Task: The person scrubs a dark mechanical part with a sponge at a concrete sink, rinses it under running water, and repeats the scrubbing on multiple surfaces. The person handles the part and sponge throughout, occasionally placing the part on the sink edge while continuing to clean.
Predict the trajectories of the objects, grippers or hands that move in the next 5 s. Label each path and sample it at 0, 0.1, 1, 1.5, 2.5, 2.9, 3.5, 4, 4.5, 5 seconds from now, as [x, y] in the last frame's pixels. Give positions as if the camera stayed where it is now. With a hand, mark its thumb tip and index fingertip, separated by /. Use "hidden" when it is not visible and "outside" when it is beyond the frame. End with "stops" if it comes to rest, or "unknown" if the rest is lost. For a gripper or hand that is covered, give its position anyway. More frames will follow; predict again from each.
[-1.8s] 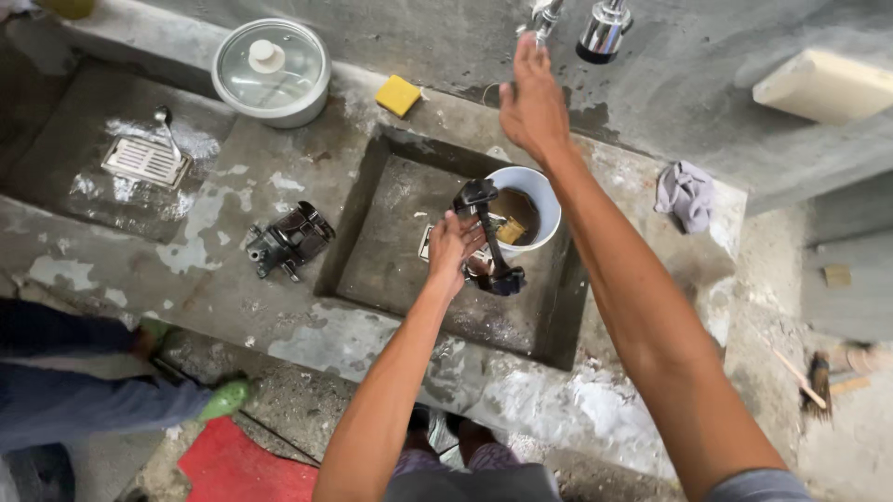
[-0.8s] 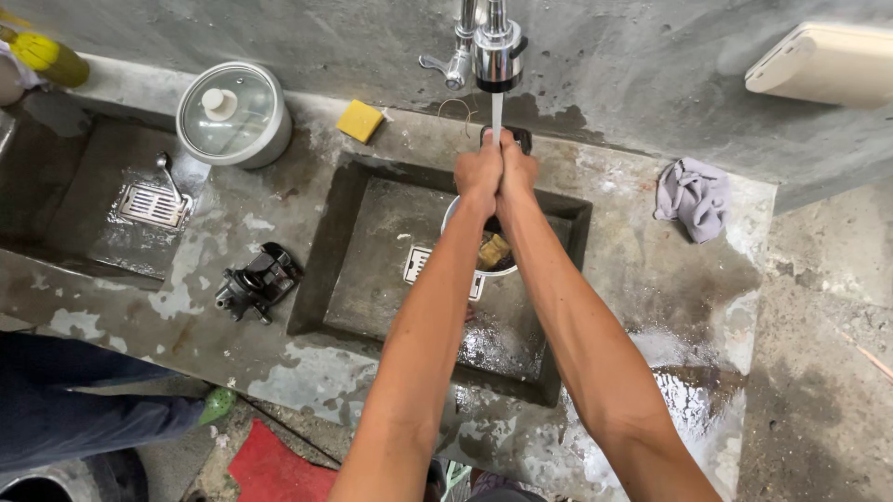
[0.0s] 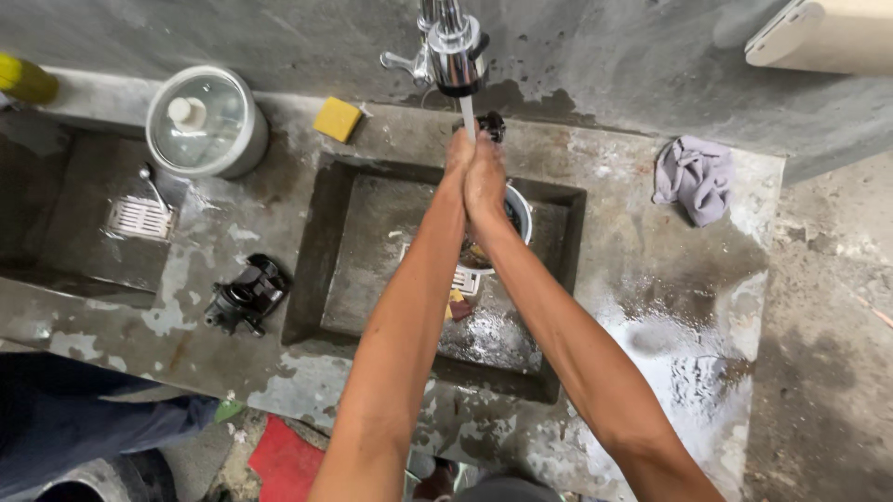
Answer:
black metal caliper bracket: [484, 144] [477, 145] [473, 158] [462, 177] [490, 187] [446, 194] [484, 171] [531, 182] [378, 215] [346, 329]
left hand: [481, 95]/[503, 124] [481, 90]/[500, 118] [469, 130]/[488, 148] [443, 152]/[445, 178] [445, 170]/[453, 165] [403, 190]/[415, 178] [442, 168]/[463, 186] [507, 163]/[492, 165] [374, 200]/[349, 184] [329, 327]/[305, 320]
right hand: [492, 101]/[475, 110] [486, 104]/[462, 101] [490, 111]/[465, 120] [474, 125]/[455, 155] [522, 134]/[517, 142] [462, 141]/[456, 158] [500, 173]/[506, 171] [568, 176]/[556, 190] [415, 95]/[464, 58] [441, 105]/[447, 108]

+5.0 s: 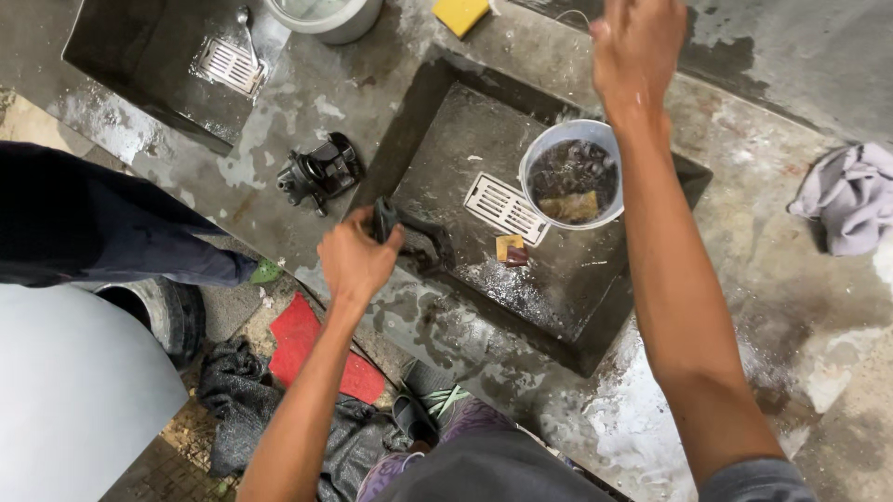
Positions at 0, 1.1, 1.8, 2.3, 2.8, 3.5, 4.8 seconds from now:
black metal caliper bracket: [413, 237] [405, 298] [409, 299] [401, 295] [419, 296] [412, 309] [410, 318]
yellow sponge with red-brown abrasive pad: [512, 251] [542, 223] [548, 200] [553, 183] [489, 275] [461, 265] [458, 279]
left hand: [398, 229]/[376, 215] [364, 296]/[373, 299] [357, 295]/[363, 291] [344, 287]/[361, 285] [396, 310]/[396, 280] [433, 327]/[439, 251] [437, 326]/[441, 262]
right hand: [600, 17]/[603, 24] [546, 227]/[562, 213] [548, 188]/[543, 161] [540, 196]/[548, 178] [485, 266]/[512, 259] [452, 274]/[476, 253] [464, 273]/[477, 260]

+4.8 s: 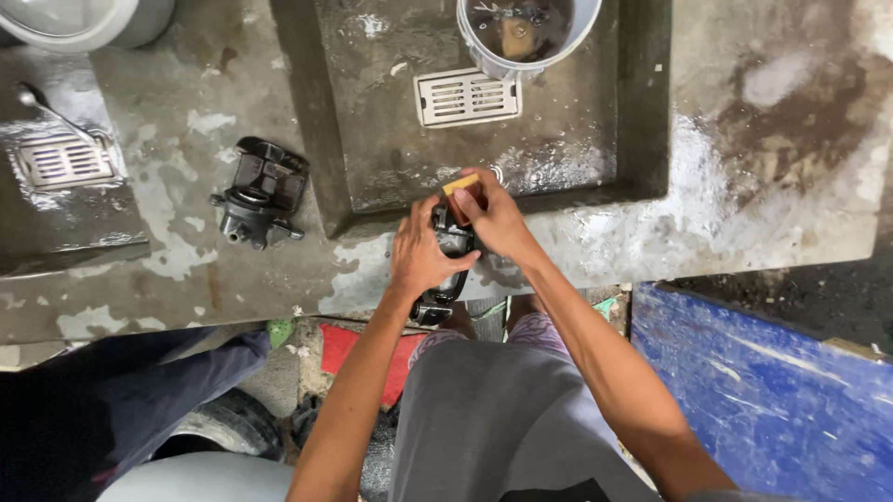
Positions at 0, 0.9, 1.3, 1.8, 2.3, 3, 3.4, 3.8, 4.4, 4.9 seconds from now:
black metal caliper bracket: [445, 268] [444, 266] [445, 266] [446, 269] [445, 265] [443, 265] [448, 261] [444, 260] [436, 251] [466, 270]
yellow sponge with red-brown abrasive pad: [465, 197] [474, 200] [475, 204] [509, 190] [492, 203] [478, 224] [494, 227] [563, 215] [591, 203] [632, 216]
left hand: [475, 255]/[434, 195] [473, 256]/[438, 191] [472, 259]/[437, 194] [474, 253]/[438, 194] [473, 257]/[438, 196] [472, 258]/[439, 196] [475, 253]/[440, 189] [425, 291]/[389, 249] [449, 285]/[414, 278] [452, 298]/[436, 257]
right hand: [465, 187]/[467, 167] [475, 197]/[479, 188] [481, 193]/[486, 178] [512, 194]/[511, 172] [505, 200]/[500, 201] [470, 226]/[486, 210] [487, 237]/[505, 220] [578, 190]/[538, 202] [600, 205]/[596, 191] [613, 212]/[613, 190]

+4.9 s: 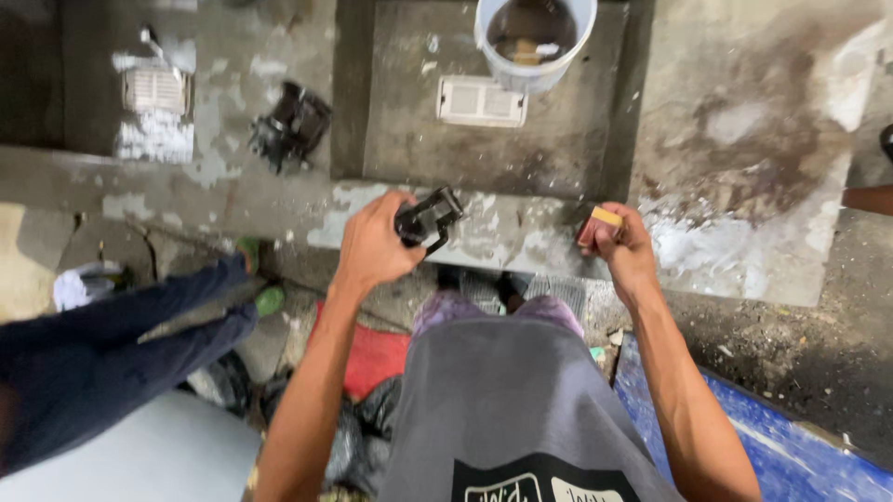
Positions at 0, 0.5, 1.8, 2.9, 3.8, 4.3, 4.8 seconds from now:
black metal caliper bracket: [430, 220] [458, 227] [464, 217] [468, 205] [472, 195] [470, 204] [472, 193]
yellow sponge with red-brown abrasive pad: [600, 229] [500, 223] [493, 194] [506, 227] hidden hidden hidden
left hand: [414, 243]/[407, 202] [463, 246]/[448, 214] [471, 207]/[465, 208] [470, 207]/[464, 199] [471, 201]/[470, 190] [475, 204]/[469, 201] [474, 201]/[471, 189]
right hand: [583, 221]/[588, 203] [501, 223]/[508, 208] [487, 210]/[501, 181] [494, 223]/[507, 218] [486, 215]/[490, 193] [487, 207]/[492, 203] [486, 210]/[495, 202]

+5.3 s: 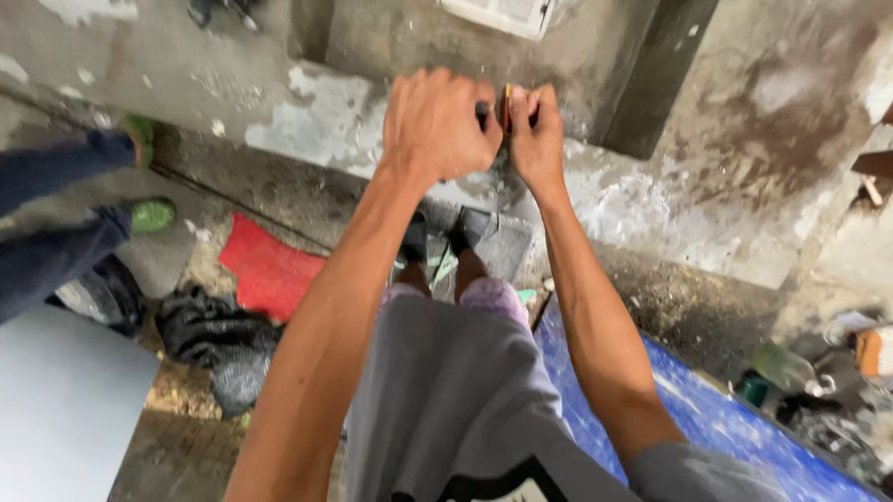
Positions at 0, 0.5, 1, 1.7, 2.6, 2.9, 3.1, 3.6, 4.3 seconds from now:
black metal caliper bracket: [481, 119] [480, 120] [478, 119] [487, 110] [492, 111] [488, 112] [484, 127] [432, 159] [478, 101]
yellow sponge with red-brown abrasive pad: [508, 109] [504, 143] [501, 175] hidden [557, 160] [531, 163] [517, 157] [576, 192] [496, 152]
left hand: [491, 115]/[487, 104] [490, 127]/[483, 118] [483, 123]/[483, 111] [491, 128]/[489, 111] [490, 114]/[486, 111] [493, 113]/[489, 100] [489, 118]/[485, 105] [413, 134]/[412, 133] [482, 93]/[473, 94]
right hand: [506, 93]/[515, 112] [475, 143]/[495, 121] [502, 164]/[510, 161] [476, 139]/[494, 95] [532, 150]/[552, 136] [523, 158]/[536, 143] [516, 162]/[535, 157] [556, 180]/[576, 162] [484, 159]/[505, 138]

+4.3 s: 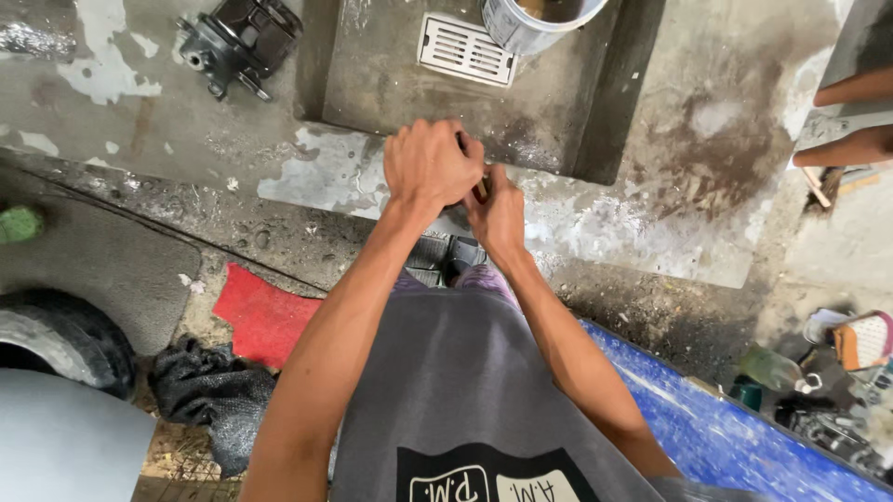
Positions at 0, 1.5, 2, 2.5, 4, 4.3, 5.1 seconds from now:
black metal caliper bracket: [462, 148] [460, 145] [461, 147] [462, 154] [462, 162] [450, 174] [381, 193]
yellow sponge with red-brown abrasive pad: [480, 188] [483, 162] hidden hidden hidden [496, 130] [528, 167]
left hand: [465, 141]/[457, 142] [470, 140]/[459, 137] [471, 133]/[460, 131] [470, 152]/[472, 144] [477, 152]/[469, 144] [476, 146]/[471, 149] [344, 175]/[343, 178]
right hand: [470, 195]/[487, 176] [470, 182]/[473, 151] [461, 181]/[450, 154] [449, 187]/[447, 145] [466, 144]/[462, 129] [485, 118]/[482, 135] [513, 174]/[516, 161]

